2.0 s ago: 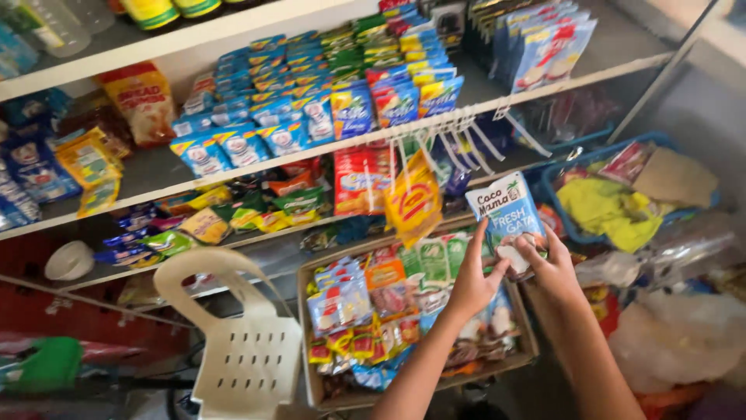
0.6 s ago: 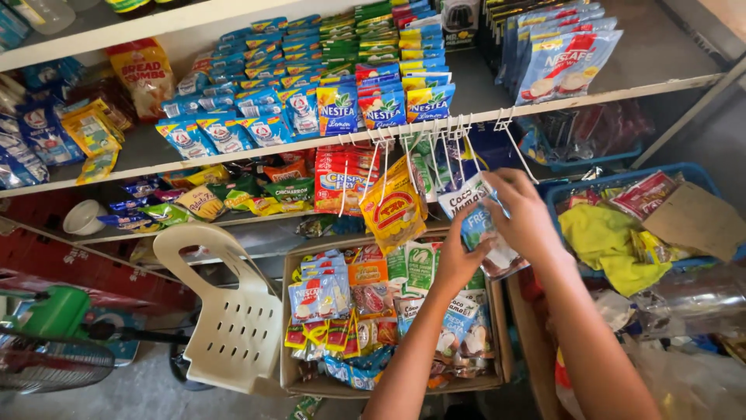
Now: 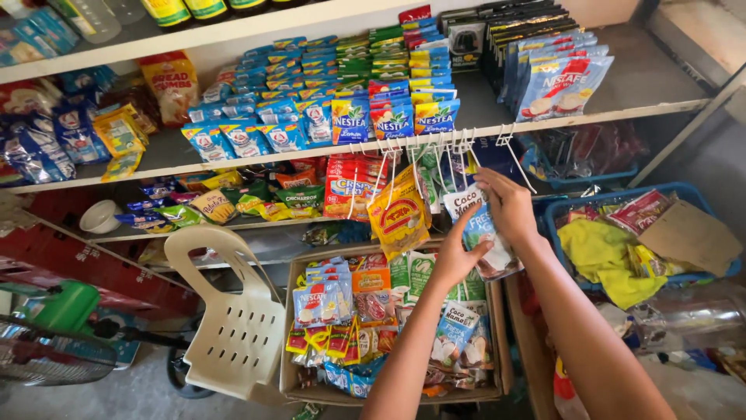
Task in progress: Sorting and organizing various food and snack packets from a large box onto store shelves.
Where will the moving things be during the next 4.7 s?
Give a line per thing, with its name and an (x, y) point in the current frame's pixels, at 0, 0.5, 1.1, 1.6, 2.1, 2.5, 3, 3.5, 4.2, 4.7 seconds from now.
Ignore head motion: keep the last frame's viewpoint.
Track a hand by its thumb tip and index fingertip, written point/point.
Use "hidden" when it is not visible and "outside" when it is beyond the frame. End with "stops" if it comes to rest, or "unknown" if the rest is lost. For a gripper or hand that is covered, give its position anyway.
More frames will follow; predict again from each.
Coco Mama coconut cream pouch: (480, 230) (485, 229) (480, 232) (485, 227) (488, 207) (490, 204) (489, 205) (491, 205) (485, 218) (305, 239)
white wire display hook: (514, 154) (514, 154) (514, 154) (514, 154) (508, 149) (505, 143) (504, 144) (505, 144) (470, 155) (260, 176)
left hand: (495, 244)/(478, 205) (494, 242)/(477, 206) (491, 243)/(476, 206) (469, 227)/(447, 216) (462, 187)/(472, 193) (473, 165)/(482, 167) (474, 169)/(481, 172) (467, 177)/(479, 174) (493, 226)/(495, 206) (332, 244)/(340, 233)
right hand: (481, 188)/(476, 176) (488, 193)/(489, 178) (479, 196)/(464, 183) (497, 188)/(484, 177) (512, 170)/(502, 165) (511, 169)/(503, 163) (510, 171)/(501, 163) (514, 175)/(502, 163) (518, 175)/(503, 169) (323, 199)/(309, 196)

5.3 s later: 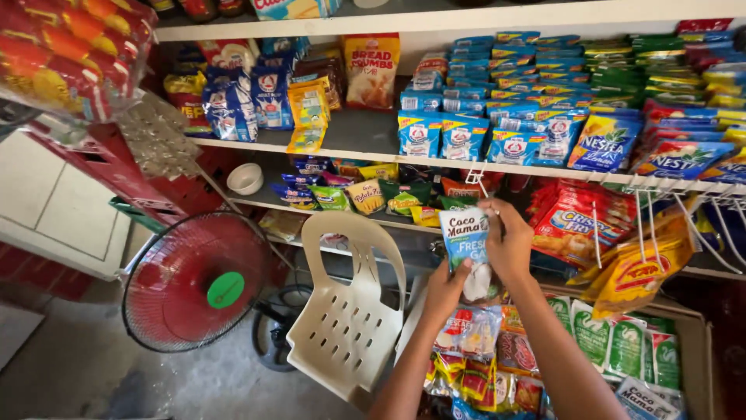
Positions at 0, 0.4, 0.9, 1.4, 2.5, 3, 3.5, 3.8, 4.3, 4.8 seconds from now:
Coco Mama coconut cream pouch: (470, 251) (463, 239) (471, 211) (473, 203) (473, 203) (473, 203) (473, 203) (473, 203) (473, 203) hidden
white wire display hook: (479, 183) (473, 181) (481, 174) (484, 198) stops
Coco Mama coconut cream pouch: (645, 402) (645, 402) (645, 402) (645, 402) (615, 399) (507, 331) (469, 299) (468, 294) (467, 285) (474, 226)
left hand: (468, 261)/(468, 259) (464, 250)/(463, 248) (467, 240)/(467, 225) (526, 350)/(529, 349) outside/(600, 398) (500, 334)/(497, 322) (463, 307)/(452, 288) (461, 301)/(457, 290) (461, 292)/(457, 284) (477, 266)/(473, 257)
right hand: (492, 212)/(485, 204) (477, 209)/(472, 196) (488, 208)/(480, 176) (531, 351)/(521, 329) (622, 419)/(620, 410) (519, 362)/(524, 341) (491, 321)/(493, 284) (490, 314)/(494, 280) (488, 304)/(494, 270) (491, 248)/(500, 220)

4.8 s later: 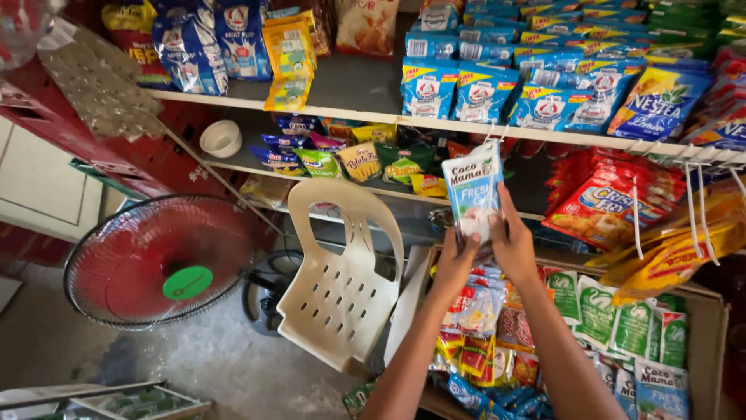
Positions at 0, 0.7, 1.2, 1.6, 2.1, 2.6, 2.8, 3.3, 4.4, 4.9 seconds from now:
Coco Mama coconut cream pouch: (476, 192) (481, 167) (481, 167) (481, 167) (481, 167) (481, 167) (481, 167) (481, 167) hidden hidden
Coco Mama coconut cream pouch: (661, 392) (661, 392) (651, 387) (662, 396) (651, 400) (531, 332) (484, 306) (466, 266) (474, 179) (474, 179)
Coco Mama coconut cream pouch: hidden hidden hidden hidden hidden outside outside outside outside (621, 401)
left hand: (476, 236)/(472, 225) (528, 295)/(524, 276) (610, 417)/(600, 396) outside/(619, 415) (625, 413)/(617, 409) (508, 355)/(503, 338) (474, 330)/(466, 306) (469, 308)/(458, 284) (511, 295)/(507, 277) (577, 414)/(583, 405)
right hand: (493, 216)/(504, 185) (532, 303)/(527, 281) outside/(628, 412) outside outside (533, 347)/(531, 338) (494, 316)/(495, 307) (487, 263)/(488, 257) (528, 309)/(518, 299) outside/(611, 416)

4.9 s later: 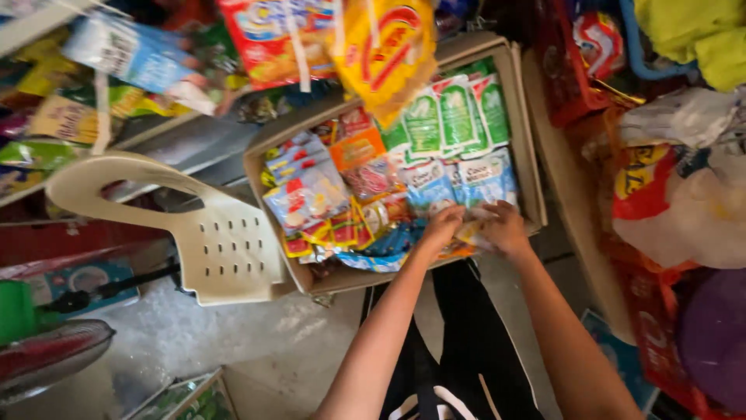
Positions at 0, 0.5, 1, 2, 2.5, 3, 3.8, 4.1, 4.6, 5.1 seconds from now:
Coco Mama coconut cream pouch: (486, 187) (473, 193) (460, 197) (204, 226) (217, 215) (220, 204) (168, 86) stops
Coco Mama coconut cream pouch: hidden hidden hidden (513, 206) (513, 206) (513, 206) (513, 206) (513, 206) (501, 190) (499, 192)
left hand: (462, 217)/(466, 206) (471, 204)/(456, 204) (451, 202)/(441, 181) (199, 227)/(193, 216) (210, 226)/(200, 211) (216, 216)/(202, 205) (323, 179)/(318, 155) (436, 212)/(438, 205) (497, 218)/(493, 202) (491, 202)/(482, 203)
right hand: (487, 220)/(487, 201) (491, 235)/(488, 219) (468, 214)/(482, 188) (233, 228)/(234, 200) (250, 221)/(249, 188) (247, 215)/(246, 184) (316, 168)/(310, 146) (431, 206)/(423, 198) (505, 237)/(503, 215) (510, 237)/(506, 215)

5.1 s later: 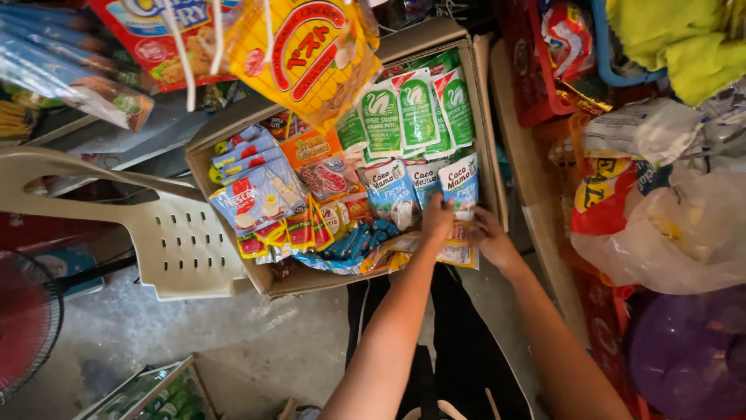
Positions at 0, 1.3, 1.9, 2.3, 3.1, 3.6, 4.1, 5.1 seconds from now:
Coco Mama coconut cream pouch: (459, 188) (139, 220) (114, 121) (94, 92) stops
Coco Mama coconut cream pouch: (389, 192) (389, 192) (389, 192) (389, 192) (389, 192) (389, 192) (390, 200) (109, 240)
Coco Mama coconut cream pouch: (424, 181) (424, 181) (424, 181) (424, 181) (424, 181) (441, 187) (416, 187) hidden
left hand: (454, 197)/(446, 198) (130, 254)/(98, 226) (163, 199)/(112, 169) (217, 186)/(191, 158) (428, 213)/(430, 204) (445, 223)/(437, 210) (410, 215)/(401, 203) (104, 268)/(94, 241)
right hand: (470, 233)/(467, 211) (184, 244)/(171, 210) (131, 145)/(142, 120) (226, 170)/(221, 149) (457, 214)/(453, 203) (450, 206)/(456, 204) (446, 187)/(448, 190) (143, 266)/(139, 230)

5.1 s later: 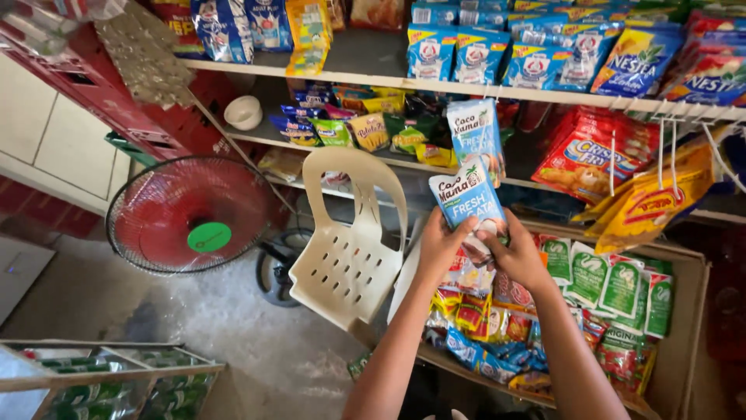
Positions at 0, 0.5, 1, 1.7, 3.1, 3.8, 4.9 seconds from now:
Coco Mama coconut cream pouch: (469, 208) (465, 208) (471, 216) (467, 204) (468, 191) (481, 147) (481, 147)
left hand: (472, 219)/(464, 203) (469, 218)/(458, 202) (472, 229)/(461, 209) (469, 217)/(456, 197) (471, 172)/(463, 171) (493, 212)/(468, 192) (535, 348)/(522, 337)
right hand: (478, 232)/(484, 213) (475, 231)/(480, 213) (478, 239)/(484, 220) (477, 230)/(483, 207) (485, 211)/(477, 212) (524, 234)/(518, 224) (543, 350)/(537, 336)

